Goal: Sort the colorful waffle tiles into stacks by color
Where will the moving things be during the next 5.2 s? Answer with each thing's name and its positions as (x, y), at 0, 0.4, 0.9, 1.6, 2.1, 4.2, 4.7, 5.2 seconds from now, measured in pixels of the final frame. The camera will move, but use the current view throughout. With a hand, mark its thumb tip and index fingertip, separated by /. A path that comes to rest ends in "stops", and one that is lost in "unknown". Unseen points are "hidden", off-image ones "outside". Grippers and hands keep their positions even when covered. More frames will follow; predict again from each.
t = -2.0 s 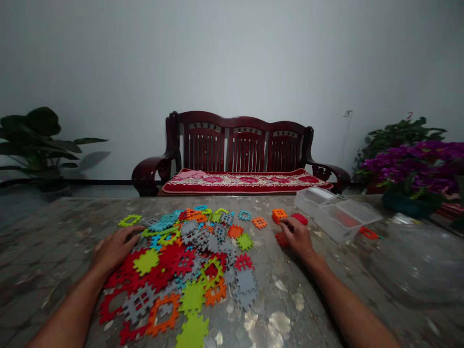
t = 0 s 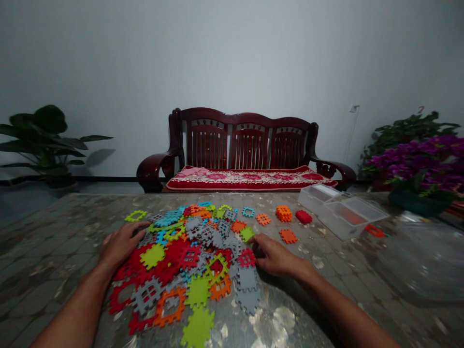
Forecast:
red window waffle tile: (247, 258) (249, 257) (255, 243) (266, 230) (272, 223) (303, 213) stops
right hand: (256, 264)/(248, 249) (255, 267)/(251, 252) (259, 253)/(253, 240) (258, 251)/(245, 244) (275, 233)/(266, 213) (299, 217)/(308, 209) (299, 217)/(305, 214) (302, 217)/(310, 209)

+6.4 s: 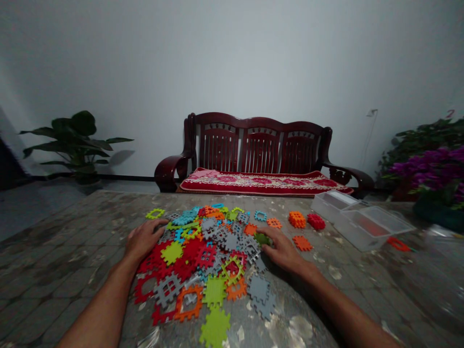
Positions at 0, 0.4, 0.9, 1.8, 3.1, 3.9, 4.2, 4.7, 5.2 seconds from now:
gray ring waffle tile: (262, 262) (262, 262) (262, 262) (257, 253) (273, 225) stops
orange window waffle tile: (274, 223) (274, 223) (274, 223) (274, 223) (274, 223) (274, 223) (274, 223) (274, 223) (264, 225)
right hand: (266, 247)/(255, 233) (258, 257)/(243, 237) (266, 232)/(263, 222) (249, 258)/(247, 254) (276, 231)/(273, 230) (247, 256)/(242, 236) (249, 256)/(243, 236) (253, 251)/(249, 230) (258, 232)/(252, 225)

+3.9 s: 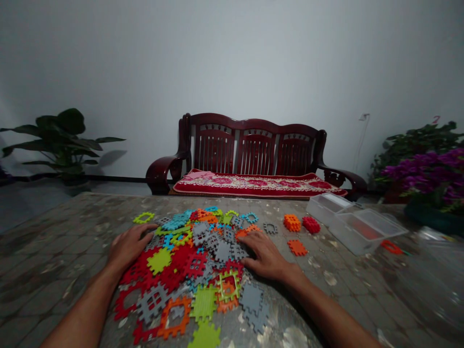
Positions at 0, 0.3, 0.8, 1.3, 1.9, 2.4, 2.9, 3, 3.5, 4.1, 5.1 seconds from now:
solid gray waffle tile: (251, 266) (251, 266) (251, 266) (251, 266) (251, 266) (251, 266) (251, 266) (251, 266) (251, 266) (253, 257) (269, 231)
orange window waffle tile: (254, 229) (254, 229) (254, 229) (251, 229) (248, 230) (238, 225) stops
right hand: (241, 262)/(236, 241) (242, 262)/(237, 240) (247, 257)/(243, 235) (252, 236)/(247, 229) (247, 235)/(249, 226) (244, 220)/(239, 221) (238, 219)/(235, 217) (237, 220)/(234, 218) (251, 251)/(249, 242) (259, 261)/(261, 266) (273, 240)/(267, 233)

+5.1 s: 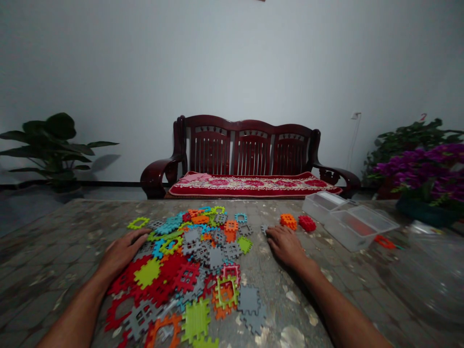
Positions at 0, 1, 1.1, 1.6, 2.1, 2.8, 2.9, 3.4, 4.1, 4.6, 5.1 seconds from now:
solid gray waffle tile: (249, 299) (249, 296) (249, 294) (266, 239) (262, 242) (272, 224) stops
solid gray waffle tile: (254, 318) (254, 318) (254, 318) (254, 318) (254, 318) (254, 318) (254, 318) (254, 318) (254, 318) (254, 318) (256, 255)
right hand: (270, 240)/(264, 233) (255, 319)/(247, 285) (255, 317)/(249, 286) (273, 240)/(271, 238) (265, 253)/(264, 236) (274, 231)/(275, 221) (273, 229)/(275, 220) (271, 229)/(275, 224) (271, 231)/(273, 223) (252, 299)/(249, 273) (261, 264)/(259, 248)

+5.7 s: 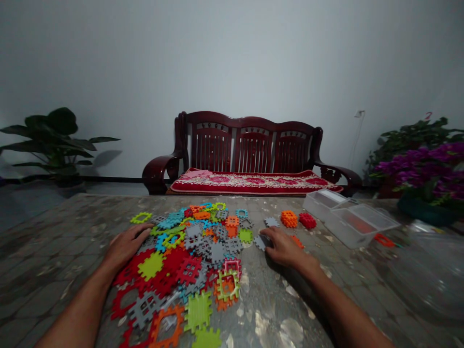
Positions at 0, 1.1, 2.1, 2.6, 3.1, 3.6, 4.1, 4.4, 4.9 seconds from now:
solid gray waffle tile: (261, 242) (271, 219) (269, 221) (270, 222) (270, 222) (270, 222) (270, 222) hidden hidden
gray window waffle tile: hidden (235, 246) (235, 246) (235, 246) (234, 248) (249, 231) (249, 229) (259, 223) (272, 220)
right hand: (269, 249)/(260, 236) (271, 223)/(274, 215) (270, 226)/(274, 217) (247, 247)/(240, 230) (241, 255)/(230, 235) (261, 240)/(253, 220) (251, 241)/(254, 222) (259, 231)/(263, 216) (272, 224)/(278, 211)

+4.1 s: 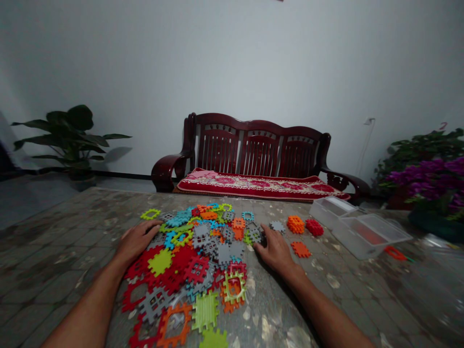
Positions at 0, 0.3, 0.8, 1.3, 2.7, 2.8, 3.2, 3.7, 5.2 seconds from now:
gray window waffle tile: (254, 232) (265, 226) (278, 225) (276, 225) (275, 225) (275, 225) (275, 225) (275, 225) hidden
gray window waffle tile: hidden hidden hidden hidden (237, 248) (238, 247) (243, 244) (259, 238) (271, 229)
right hand: (257, 244)/(260, 226) (265, 235)/(269, 220) (278, 229)/(285, 216) (276, 231)/(281, 220) (244, 257)/(243, 245) (245, 256)/(242, 241) (244, 249)/(242, 248) (261, 238)/(260, 226) (266, 232)/(263, 223)

